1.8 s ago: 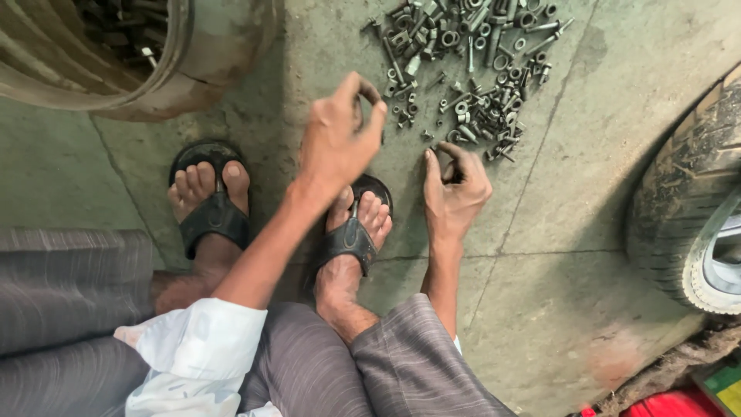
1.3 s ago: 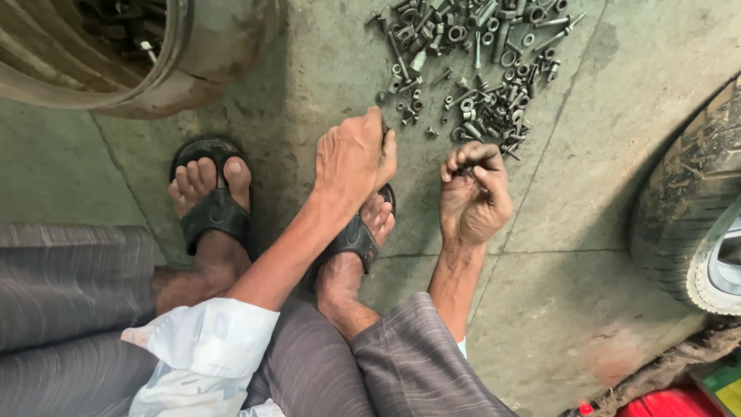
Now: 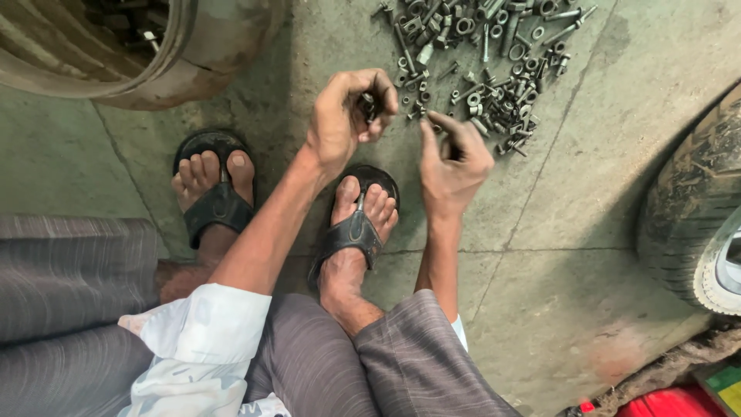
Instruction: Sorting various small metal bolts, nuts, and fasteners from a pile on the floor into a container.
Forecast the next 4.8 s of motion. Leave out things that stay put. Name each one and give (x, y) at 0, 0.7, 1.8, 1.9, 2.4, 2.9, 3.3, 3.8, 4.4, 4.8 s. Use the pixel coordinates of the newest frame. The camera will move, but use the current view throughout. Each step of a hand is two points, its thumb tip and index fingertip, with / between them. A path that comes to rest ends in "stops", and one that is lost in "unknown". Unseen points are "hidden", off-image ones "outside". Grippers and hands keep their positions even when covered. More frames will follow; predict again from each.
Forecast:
handful of small dark fasteners: (449, 149) hidden (448, 145) (447, 139) (460, 159) (461, 159) (461, 158) (464, 159) (467, 161) (458, 150)
left hand: (370, 86)/(390, 103) (405, 106)/(397, 104) (408, 122)/(380, 117) (407, 122)/(381, 120) (389, 83)/(399, 97) (415, 112)/(413, 94) (411, 111)/(402, 102) (420, 131)/(415, 133) (440, 117)/(441, 102) (437, 119)/(439, 106)
right hand: (428, 121)/(436, 110) (474, 156)/(475, 154) (429, 117)/(442, 114) (432, 113)/(442, 113) (444, 140)/(448, 132) (452, 147)/(455, 145) (447, 131)/(454, 123) (481, 153)/(478, 143) (446, 135)/(453, 132) (451, 127)/(460, 112)

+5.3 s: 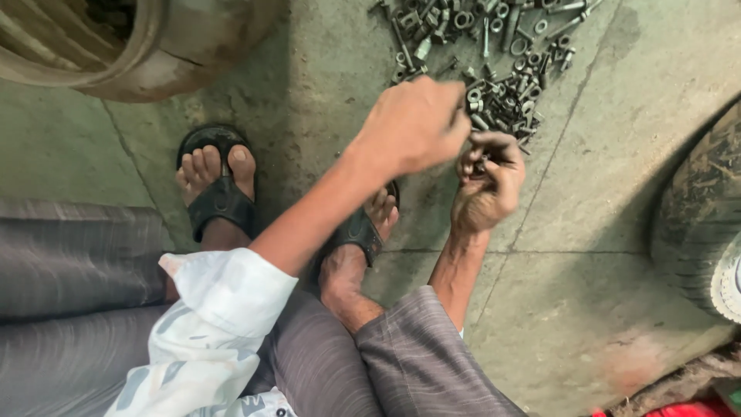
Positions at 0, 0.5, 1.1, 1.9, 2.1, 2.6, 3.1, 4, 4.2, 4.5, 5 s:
handful of small dark fasteners: (479, 166) (456, 143) hidden hidden hidden hidden hidden hidden hidden hidden hidden
curved silver metal bracket: hidden hidden hidden hidden hidden hidden hidden hidden (498, 120) (482, 109) hidden
left hand: (457, 119)/(446, 106) (377, 51)/(401, 77) unknown
right hand: (483, 153)/(481, 139) (436, 123)/(441, 117) unknown

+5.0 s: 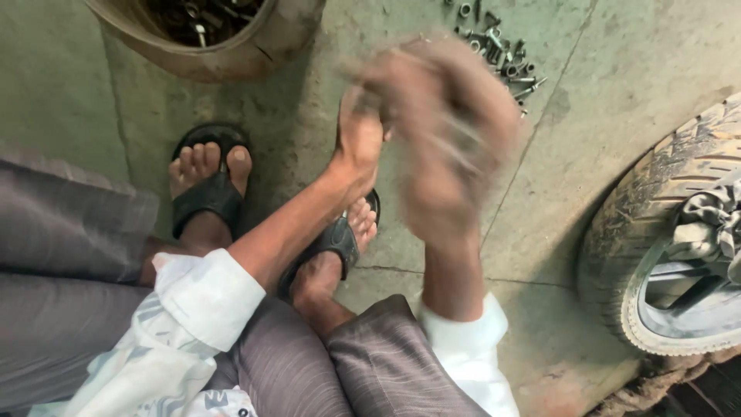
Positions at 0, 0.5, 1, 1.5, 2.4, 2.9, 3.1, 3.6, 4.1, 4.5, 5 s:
handful of metal nuts and screws: hidden hidden hidden hidden (483, 167) (498, 196) (498, 204) (468, 202) (485, 220) (474, 215) (477, 218)
left hand: (391, 86)/(409, 92) (389, 77)/(401, 66) outside (461, 112)/(504, 96) (457, 159)/(460, 154) (448, 150)/(448, 150) (452, 147)/(451, 147) (455, 153)/(458, 160) (444, 173)/(461, 160) (463, 147)/(461, 153) (431, 187)/(448, 176)
right hand: (407, 88)/(397, 70) (242, 45)/(205, 9) (544, 143)/(565, 120) (475, 156)/(509, 131) (477, 167)/(488, 143) (502, 198)/(514, 188) (503, 211)/(509, 195) (457, 187)/(467, 180) (495, 217)/(488, 210) (458, 199)/(462, 190) (469, 205)/(471, 202)

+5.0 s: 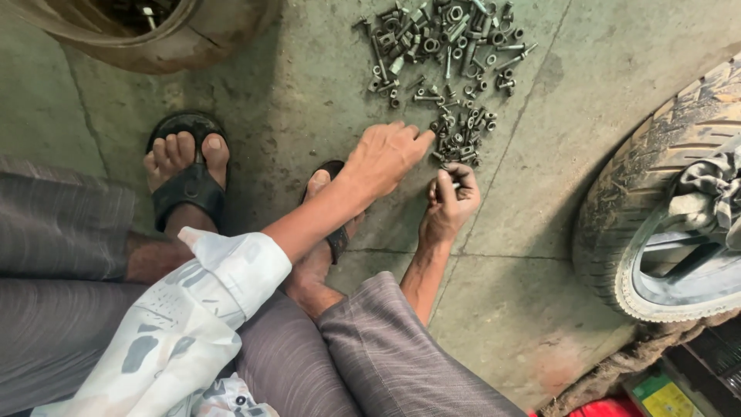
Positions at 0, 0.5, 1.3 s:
handful of metal nuts and screws: (453, 185) (456, 194) outside
right hand: (443, 172)/(446, 169) (466, 197)/(457, 185) unknown

